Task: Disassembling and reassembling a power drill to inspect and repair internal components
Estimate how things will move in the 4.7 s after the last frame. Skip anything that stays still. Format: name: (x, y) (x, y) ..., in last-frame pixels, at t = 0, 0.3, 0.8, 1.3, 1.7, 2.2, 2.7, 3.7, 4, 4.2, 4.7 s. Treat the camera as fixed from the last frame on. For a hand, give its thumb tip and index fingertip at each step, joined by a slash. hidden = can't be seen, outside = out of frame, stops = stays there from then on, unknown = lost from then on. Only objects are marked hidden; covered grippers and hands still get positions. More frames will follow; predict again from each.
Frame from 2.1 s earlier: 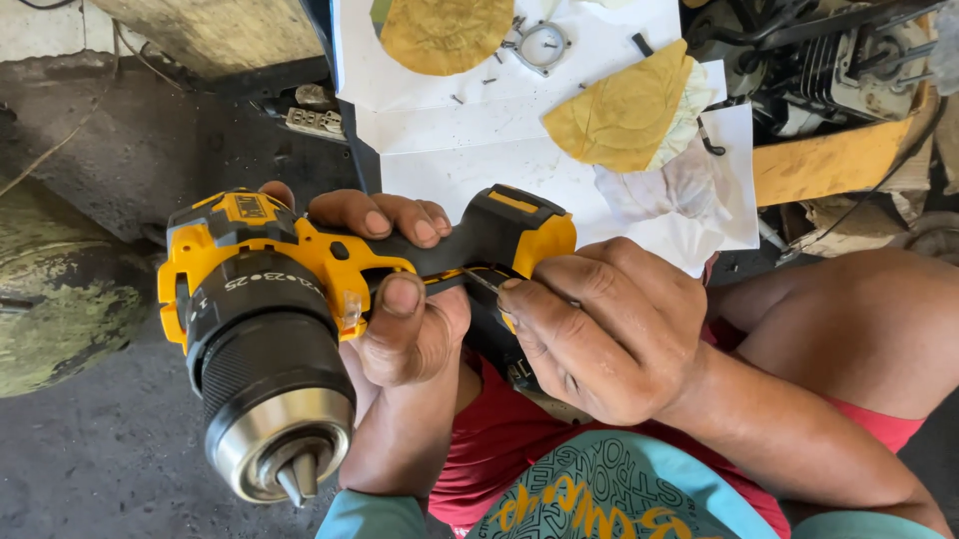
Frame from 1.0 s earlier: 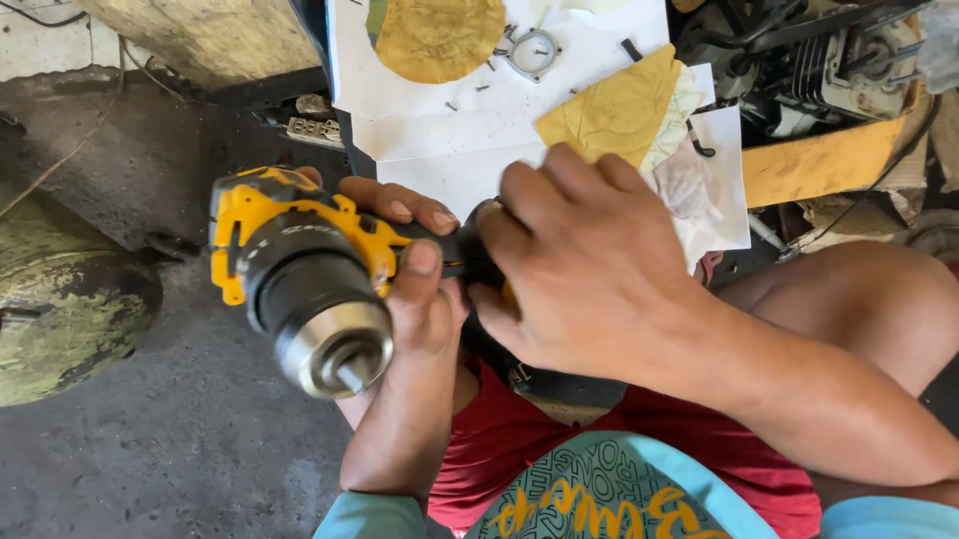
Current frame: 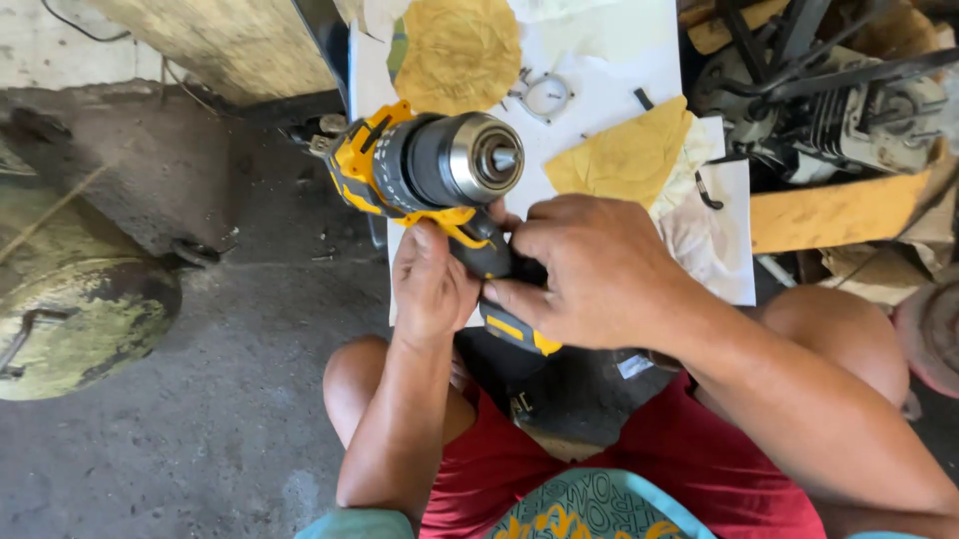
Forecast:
yellow and black cordless drill: (447, 210) (469, 202) (465, 236) (409, 235) (449, 207) (549, 279) (565, 259) (544, 274) (434, 234) (404, 237) (366, 242)
left hand: (424, 235)/(478, 205) (454, 216)/(500, 208) (420, 220)/(490, 226) (362, 234)/(434, 220) (441, 231)/(467, 212) (551, 311)/(540, 271) (573, 308)/(536, 191) (575, 302)/(551, 213) (437, 207)/(402, 178) (385, 205)/(357, 185) (341, 203)/(320, 185)
right hand: (491, 294)/(535, 276) (491, 270)/(546, 266) (592, 329)/(600, 226) (477, 349)/(535, 265) (573, 325)/(576, 199) (544, 365)/(579, 214) (552, 312)/(600, 225) (536, 270)/(561, 231) (517, 83)/(513, 88) (526, 141)/(489, 114) (530, 122)/(517, 119)

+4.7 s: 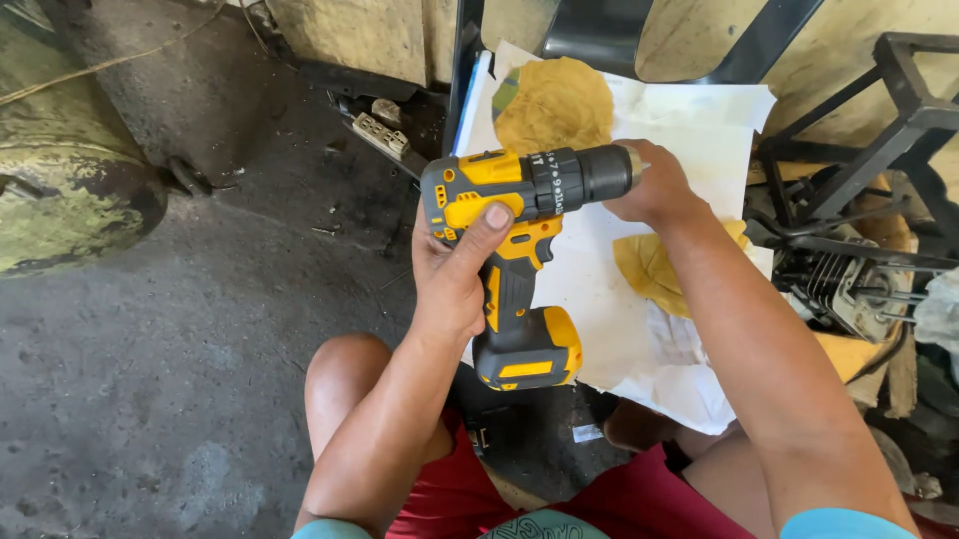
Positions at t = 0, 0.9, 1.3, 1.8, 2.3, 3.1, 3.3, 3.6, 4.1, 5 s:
yellow and black cordless drill: (512, 247) (519, 257) (523, 257) (537, 268) (550, 260) (565, 273) (566, 275) (574, 275) (573, 276) (587, 267)
thin metal screwdriver bit: hidden (565, 233) (561, 228) hidden hidden (617, 244) (616, 245) (623, 247) (625, 254) (637, 273)
left hand: (511, 204)/(486, 178) (504, 200)/(487, 171) (523, 207)/(489, 180) (521, 221)/(510, 185) (537, 212)/(514, 183) (549, 212)/(528, 195) (553, 214)/(528, 195) (573, 227)/(535, 201) (572, 228)/(533, 203) (585, 252)/(542, 216)
right hand: (617, 185)/(603, 177) (568, 224)/(564, 231) (570, 223)/(562, 237) (610, 253)/(623, 232) (671, 272)/(666, 261) (637, 258)/(642, 248) (632, 256)/(636, 247) (640, 257)/(636, 252) (640, 283)/(648, 262) (661, 295)/(660, 290)

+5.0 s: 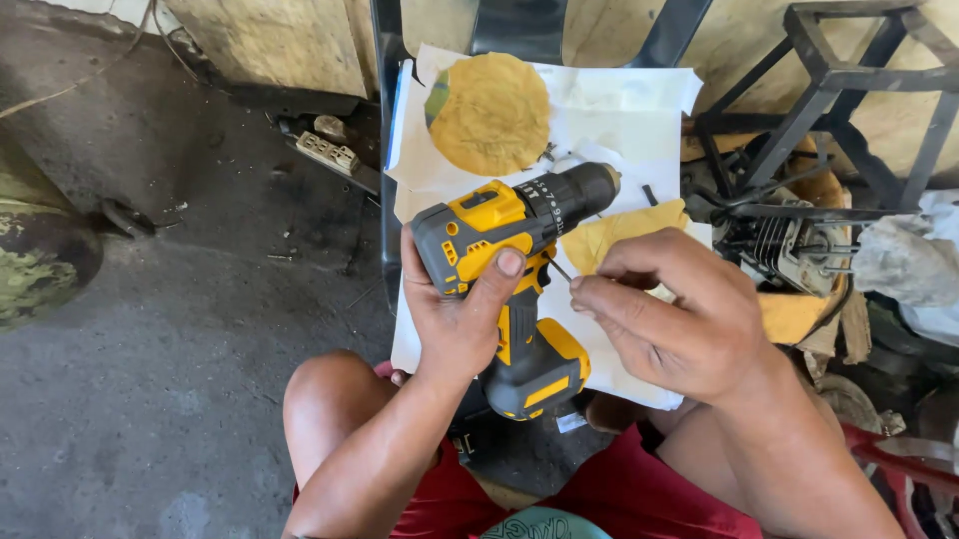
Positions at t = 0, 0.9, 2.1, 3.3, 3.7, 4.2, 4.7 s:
yellow and black cordless drill: (517, 269) (502, 265) (448, 263) (503, 234) (497, 232) (504, 253) (504, 253)
thin metal screwdriver bit: (562, 271) hidden hidden (538, 207) (517, 187) (507, 171) (503, 175)
left hand: (511, 256)/(468, 223) (524, 238)/(476, 203) (377, 216)/(448, 210) (473, 200)/(443, 207) (469, 192)/(400, 181) (502, 188)/(499, 192) (496, 188)/(498, 189)
right hand: (587, 290)/(585, 285) (599, 240)/(603, 230) (556, 263)/(558, 261) (556, 194)/(544, 188) (535, 174)/(519, 171) (521, 165)/(503, 165) (513, 166)/(507, 163)

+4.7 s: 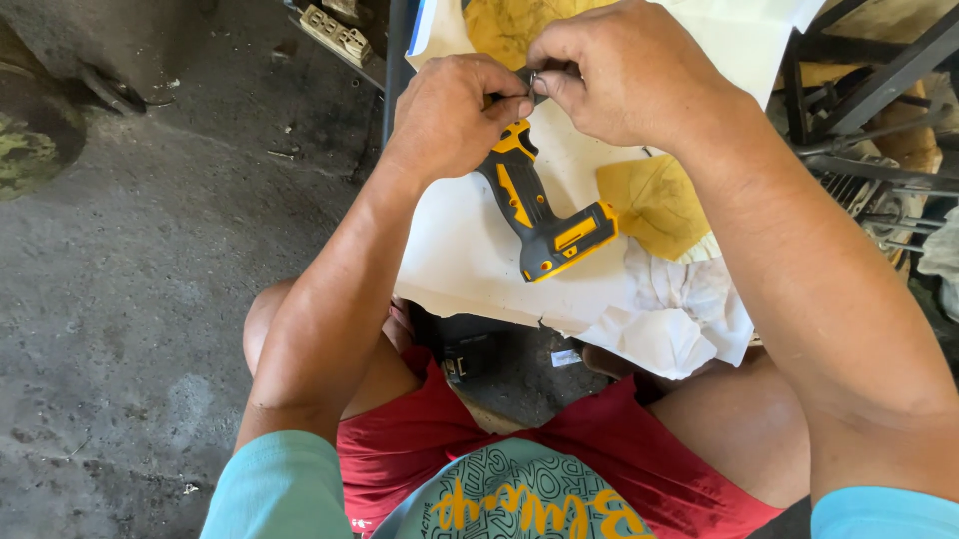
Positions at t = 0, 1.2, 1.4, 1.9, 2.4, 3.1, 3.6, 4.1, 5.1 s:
left hand: (523, 105)/(525, 107) (521, 109)/(525, 110) (518, 107)/(522, 117) (526, 112)/(524, 113) (528, 111)/(525, 115) (527, 114)/(525, 122) (526, 111)/(523, 114) (530, 112)/(534, 112) (501, 138)/(486, 93)
right hand: (548, 80)/(540, 73) (533, 97)/(547, 71) (548, 92)/(568, 89) (554, 105)/(565, 100) (564, 87)/(561, 86) (537, 93)/(532, 102) (539, 95)/(574, 96) (541, 100)/(552, 79) (576, 67)/(549, 71)

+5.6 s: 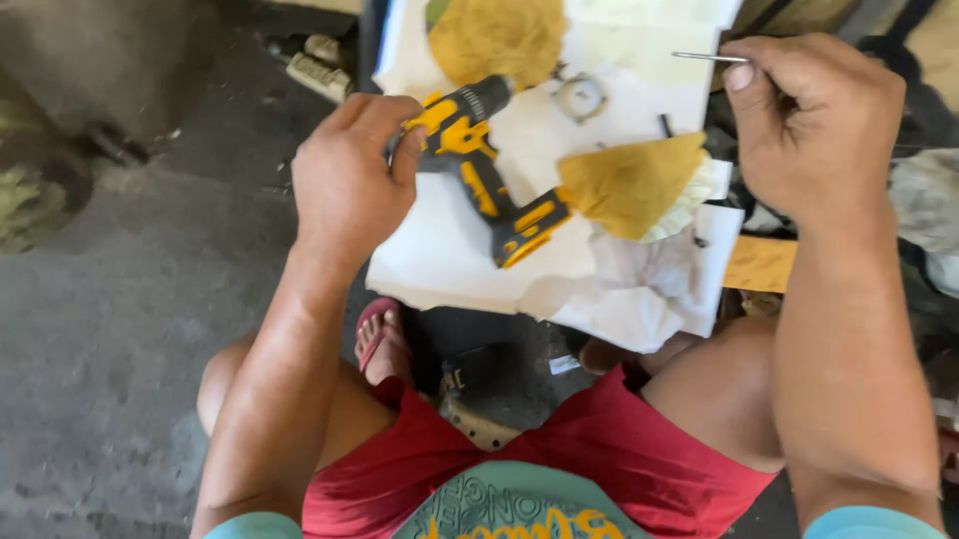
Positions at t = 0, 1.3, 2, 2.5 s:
thin metal screwdriver bit: (710, 57) (644, 144) (532, 133) (403, 114)
left hand: (417, 132)/(417, 104) (398, 123)/(404, 128) (394, 118)/(405, 107) (412, 133)/(412, 132)
right hand: (737, 60)/(730, 48) (665, 145)/(659, 130) (550, 127)/(544, 119) (398, 109)/(404, 106)

